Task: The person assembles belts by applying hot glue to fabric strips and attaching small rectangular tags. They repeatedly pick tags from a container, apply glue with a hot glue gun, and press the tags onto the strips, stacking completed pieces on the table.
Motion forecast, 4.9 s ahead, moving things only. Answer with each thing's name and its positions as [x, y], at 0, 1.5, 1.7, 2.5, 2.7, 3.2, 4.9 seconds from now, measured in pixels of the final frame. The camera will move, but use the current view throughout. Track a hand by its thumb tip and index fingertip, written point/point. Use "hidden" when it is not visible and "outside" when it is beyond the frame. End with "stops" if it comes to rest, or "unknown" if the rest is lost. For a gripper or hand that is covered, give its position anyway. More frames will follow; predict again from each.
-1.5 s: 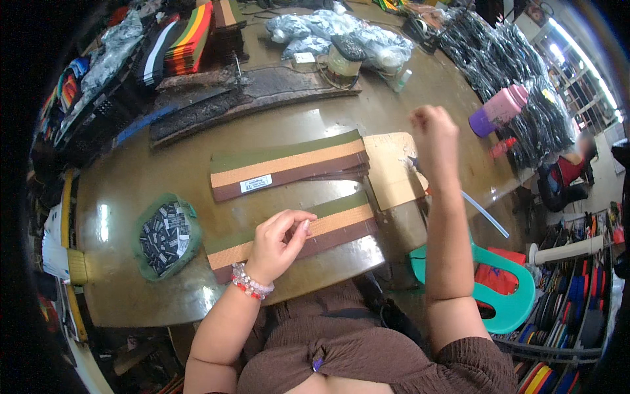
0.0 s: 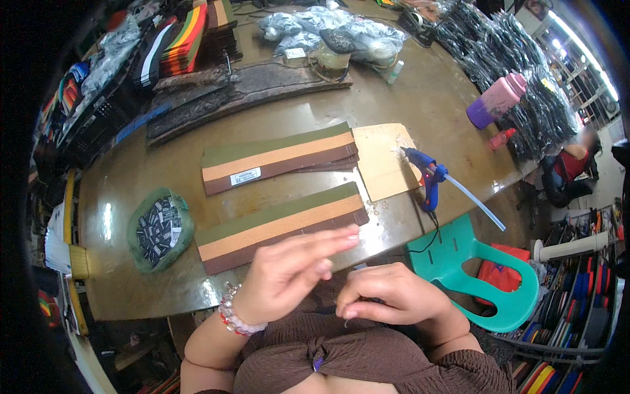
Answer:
left hand: [331, 268]/[347, 249] [361, 295]/[365, 292] [313, 249]/[332, 261] [327, 229]/[342, 236] [339, 255]/[351, 273] [245, 240]/[275, 242] [214, 229]/[232, 212]
right hand: [345, 311]/[343, 304] [370, 269]/[359, 262] [343, 295]/[327, 292] [349, 285]/[346, 282] [362, 256]/[361, 252] [297, 292]/[299, 287] unknown

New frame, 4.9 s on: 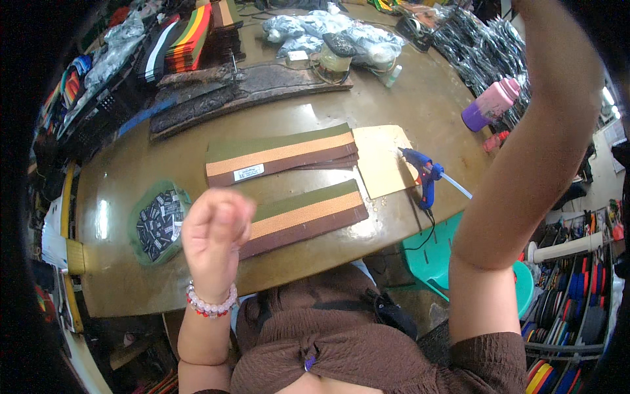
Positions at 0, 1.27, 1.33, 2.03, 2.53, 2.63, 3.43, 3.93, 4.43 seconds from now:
left hand: [227, 214]/[243, 200] [381, 158]/[380, 124] [383, 149]/[380, 123] [366, 125]/[360, 121] [342, 68]/[352, 76] [352, 73]/[363, 81] [105, 99]/[101, 98] [265, 187]/[272, 186] [296, 201]/[322, 186]

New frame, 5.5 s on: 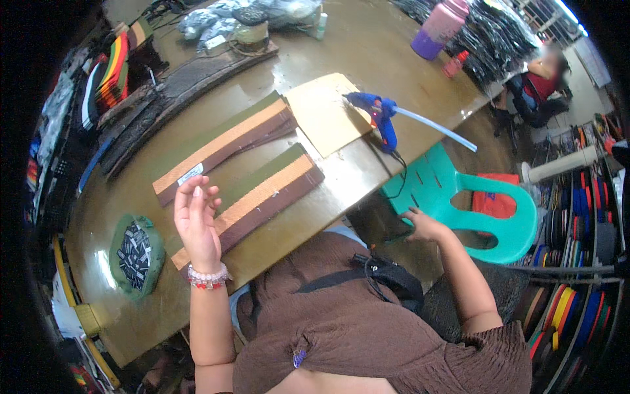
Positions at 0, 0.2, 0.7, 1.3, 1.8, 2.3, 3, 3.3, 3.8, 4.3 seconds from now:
blue hot glue gun: [374, 108] [374, 108] [361, 68] [306, 130] [384, 93] [332, 67] [298, 192] [299, 191] [339, 97] [334, 99]
left hand: [196, 190]/[198, 178] [189, 200]/[190, 188] [165, 261]/[166, 252] [202, 248]/[196, 238] [290, 191]/[279, 188] [361, 248]/[357, 236] [266, 228]/[255, 221] [266, 227]/[254, 221] [266, 230]/[254, 223] [140, 241]/[136, 235]
right hand: [406, 229]/[404, 213] [407, 163]/[429, 143] [368, 84]/[388, 78] [328, 145]/[341, 127] [387, 109]/[395, 99] [340, 88]/[354, 79] [313, 210]/[328, 187] [318, 206]/[339, 180] [335, 113]/[350, 104] [331, 174]/[332, 174]

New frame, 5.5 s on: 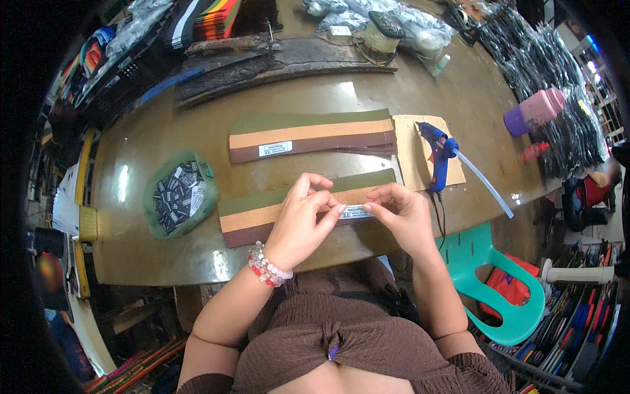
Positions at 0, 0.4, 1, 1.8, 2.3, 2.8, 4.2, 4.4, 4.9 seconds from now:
blue hot glue gun: [439, 146] [439, 146] [439, 146] [439, 146] [437, 142] [420, 126] [440, 144] stops
small black tag: hidden hidden hidden hidden [177, 170] [298, 187] [346, 226] [359, 244] [366, 223]
left hand: [341, 209]/[332, 208] [339, 214]/[325, 214] [323, 212]/[318, 200] [174, 187]/[170, 184] [176, 178]/[174, 173] [285, 188]/[290, 184] [334, 222]/[340, 222] [346, 237]/[353, 239] [285, 246]/[286, 222]
right hand: [365, 206]/[368, 196] [363, 209]/[368, 193] [386, 219]/[379, 211] [366, 233]/[359, 224] [431, 153]/[446, 142] [415, 152]/[429, 141] [425, 193]/[435, 188] [379, 241]/[375, 231] [357, 231]/[358, 229]

